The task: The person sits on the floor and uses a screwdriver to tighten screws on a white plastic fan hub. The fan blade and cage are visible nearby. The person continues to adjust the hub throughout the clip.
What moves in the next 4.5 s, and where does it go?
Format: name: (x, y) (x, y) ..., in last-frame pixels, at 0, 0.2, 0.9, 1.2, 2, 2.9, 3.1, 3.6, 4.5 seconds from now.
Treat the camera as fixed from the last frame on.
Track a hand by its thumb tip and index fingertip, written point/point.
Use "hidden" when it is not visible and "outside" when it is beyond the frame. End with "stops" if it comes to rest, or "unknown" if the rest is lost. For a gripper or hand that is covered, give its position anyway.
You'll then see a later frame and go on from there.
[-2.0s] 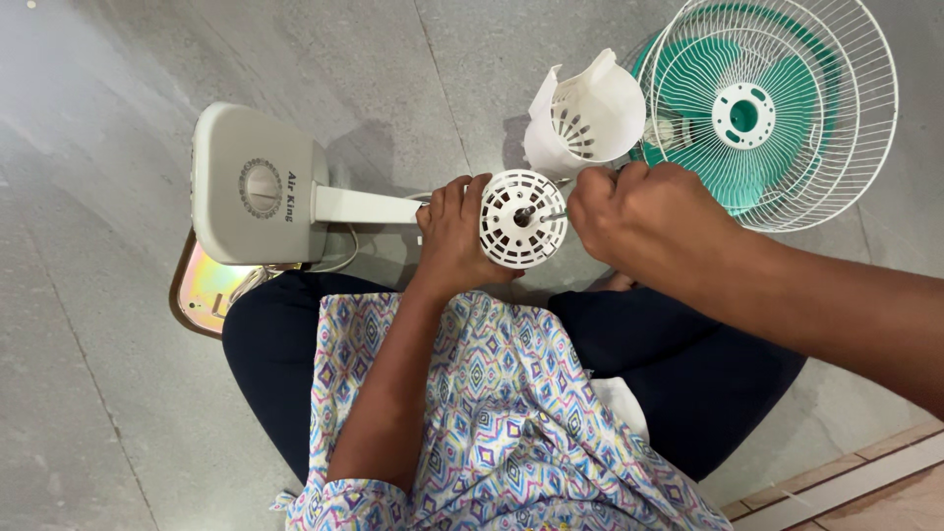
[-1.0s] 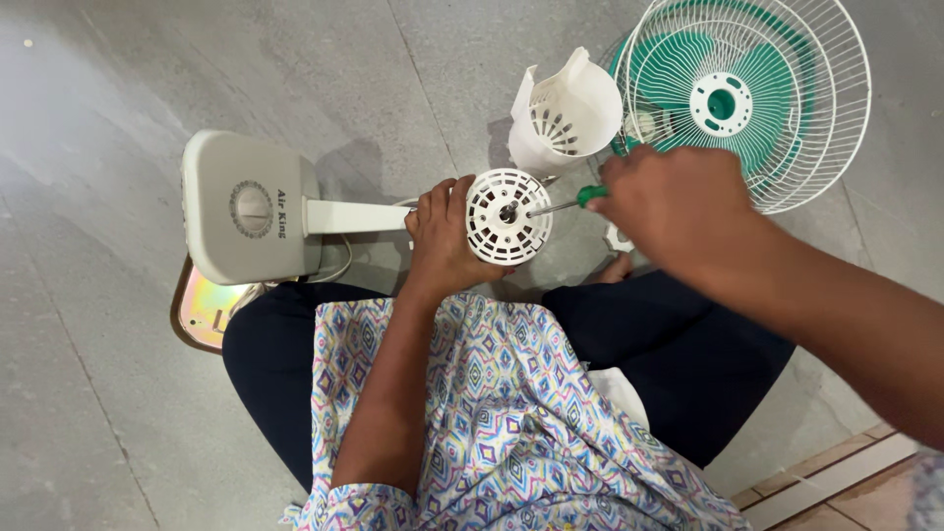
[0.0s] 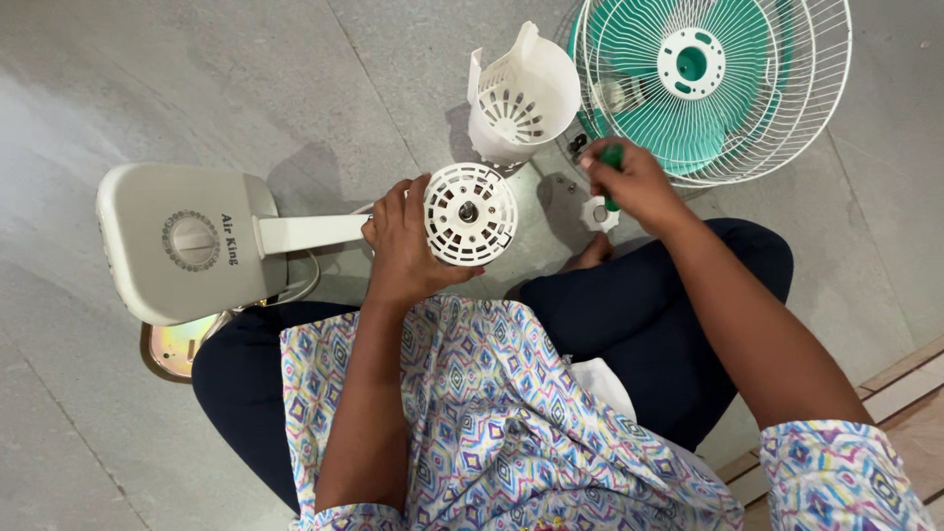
green-handled screwdriver: (609, 153) (594, 149) (590, 171) (578, 171) (563, 163) (550, 171) (526, 170) (476, 179) (488, 161)
right hand: (585, 164)/(583, 159) (587, 179)/(583, 164) (595, 190)/(583, 178) (584, 194)/(575, 181) (578, 181)/(566, 161) (547, 197)/(560, 194) (515, 197)/(517, 193) (466, 196)/(476, 184) (475, 187)/(477, 164)

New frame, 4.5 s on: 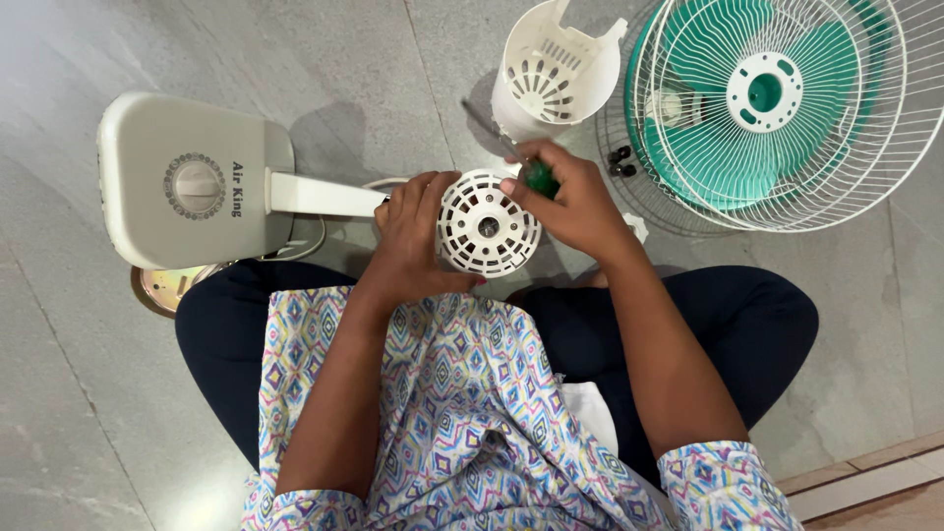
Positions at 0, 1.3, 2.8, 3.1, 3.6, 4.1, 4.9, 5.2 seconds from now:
green-handled screwdriver: (527, 165) (565, 209) (509, 202) (542, 192) (537, 206) (559, 224) (536, 221) (545, 223)
right hand: (505, 191)/(513, 165) (654, 218)/(590, 214) (591, 176)/(558, 199) (552, 204)/(526, 184) (487, 216)/(537, 186) (522, 237)/(531, 198) (486, 249)/(544, 202) (483, 242)/(541, 212)

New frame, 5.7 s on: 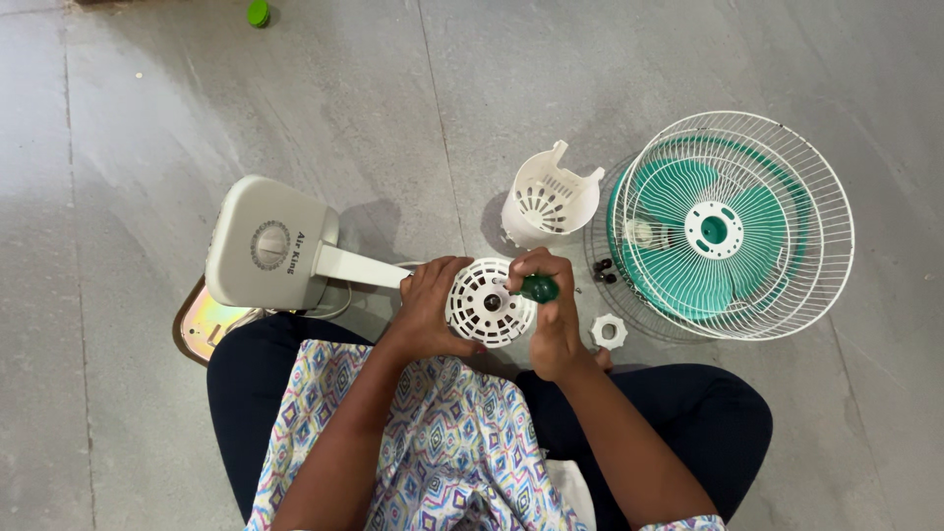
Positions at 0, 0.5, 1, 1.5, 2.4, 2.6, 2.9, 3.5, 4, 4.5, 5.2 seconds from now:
green-handled screwdriver: (535, 288) (537, 302) (554, 305) (530, 282) (541, 303) (549, 304) (541, 290) (534, 299) (518, 310) (512, 287) (541, 296)
right hand: (550, 311)/(521, 272) (501, 319)/(547, 294) (520, 294)/(527, 301) (551, 283)/(514, 265) (495, 308)/(523, 294) (499, 304)/(517, 300) (506, 308)/(518, 285) (499, 318)/(519, 283) (478, 323)/(495, 300) (513, 304)/(502, 269) (496, 308)/(522, 286)

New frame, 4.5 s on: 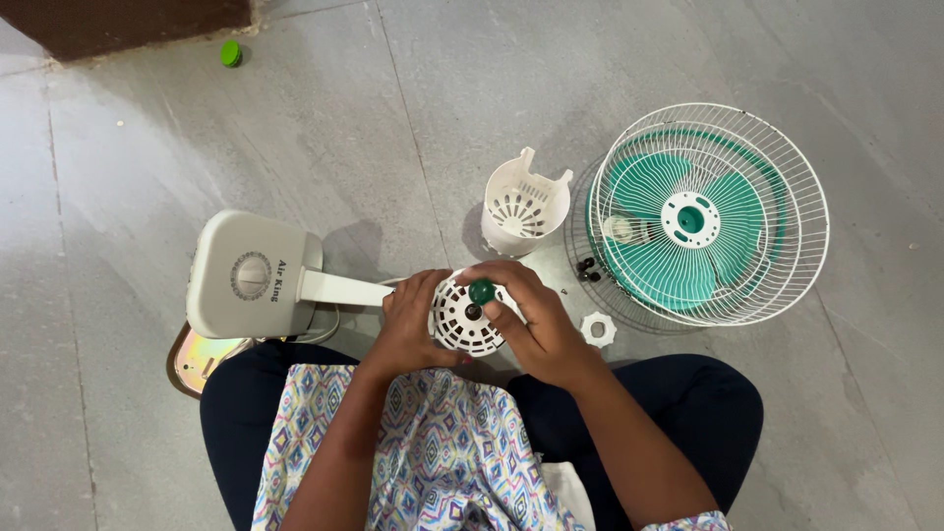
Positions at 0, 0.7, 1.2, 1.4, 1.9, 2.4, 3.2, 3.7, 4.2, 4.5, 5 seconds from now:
green-handled screwdriver: (481, 292) (513, 298) (500, 305) (499, 298) (503, 299) (504, 310) (500, 301) (516, 307) (503, 292) stops
right hand: (483, 308)/(470, 276) (470, 314)/(494, 290) (503, 324)/(482, 296) (500, 317)/(490, 285) (485, 316)/(490, 288) (504, 333)/(489, 300) (501, 328)/(500, 293) (494, 341)/(499, 304) (505, 315)/(500, 275) (501, 317)/(511, 280) (506, 314)/(505, 283)

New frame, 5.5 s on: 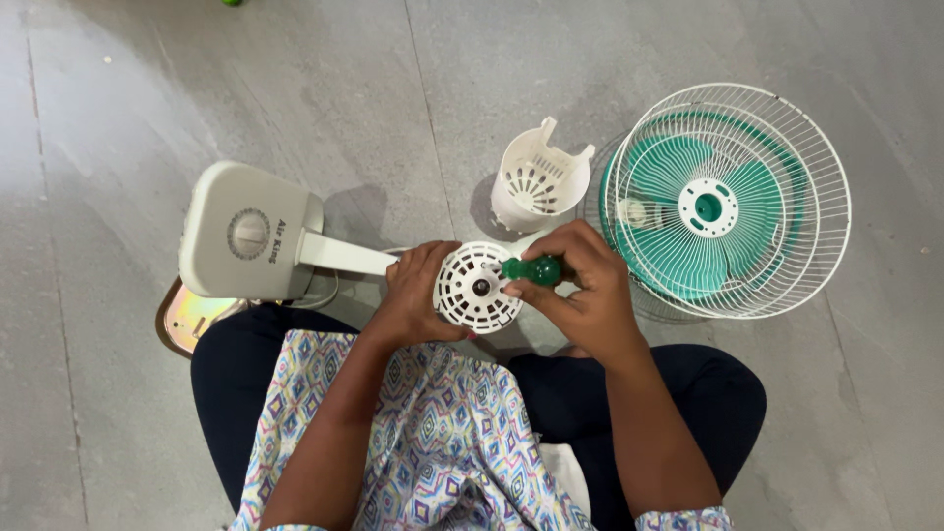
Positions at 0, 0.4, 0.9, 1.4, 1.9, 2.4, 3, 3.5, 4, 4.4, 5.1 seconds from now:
green-handled screwdriver: (528, 270) (513, 268) (522, 269) (519, 260) (524, 265) (515, 275) (508, 263) (522, 261) (516, 260) (520, 260) (512, 264)
left hand: (468, 337)/(456, 245) (468, 338)/(455, 246) (463, 340)/(455, 245) (465, 341)/(455, 246) (463, 340)/(454, 246) (463, 341)/(454, 246) (464, 341)/(454, 246) (462, 339)/(454, 245) (463, 340)/(455, 245) (463, 341)/(453, 245) (466, 339)/(474, 260)
right hand: (507, 290)/(527, 258) (506, 287)/(519, 251) (498, 289)/(523, 257) (531, 278)/(525, 239) (511, 277)/(529, 249) (511, 298)/(522, 260) (525, 281)/(516, 259) (522, 269)/(539, 241) (529, 270)/(532, 236) (518, 267)/(544, 237) (519, 277)/(526, 244)

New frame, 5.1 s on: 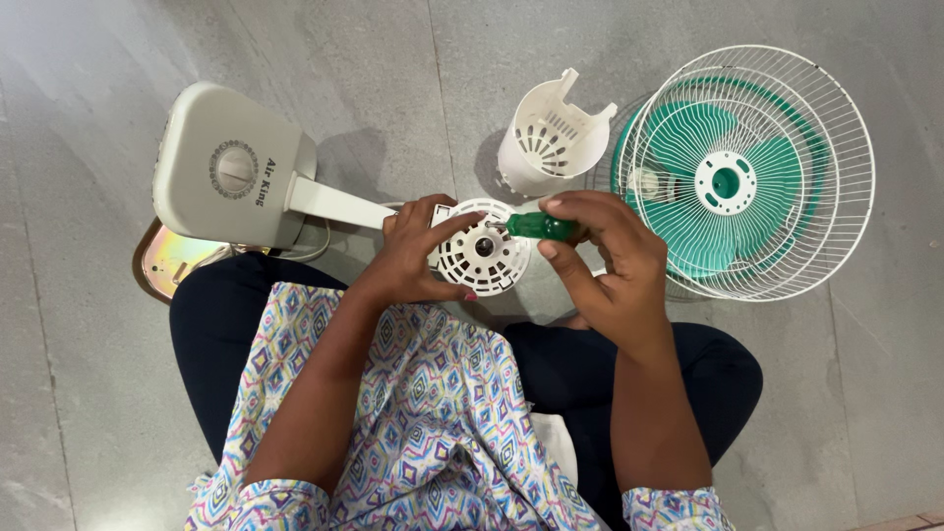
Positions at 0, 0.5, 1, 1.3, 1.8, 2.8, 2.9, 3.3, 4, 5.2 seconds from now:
left hand: (467, 303)/(481, 220) (466, 303)/(484, 226) (465, 308)/(476, 210) (467, 311)/(458, 190) (465, 309)/(482, 223) stops
right hand: (539, 241)/(550, 205) (532, 249)/(545, 221) (568, 236)/(548, 210) (560, 237)/(555, 207) (539, 248)/(552, 224) (548, 248)/(559, 219) (552, 257)/(551, 222) (544, 254)/(576, 224) (547, 246)/(547, 205) (533, 255)/(556, 217)

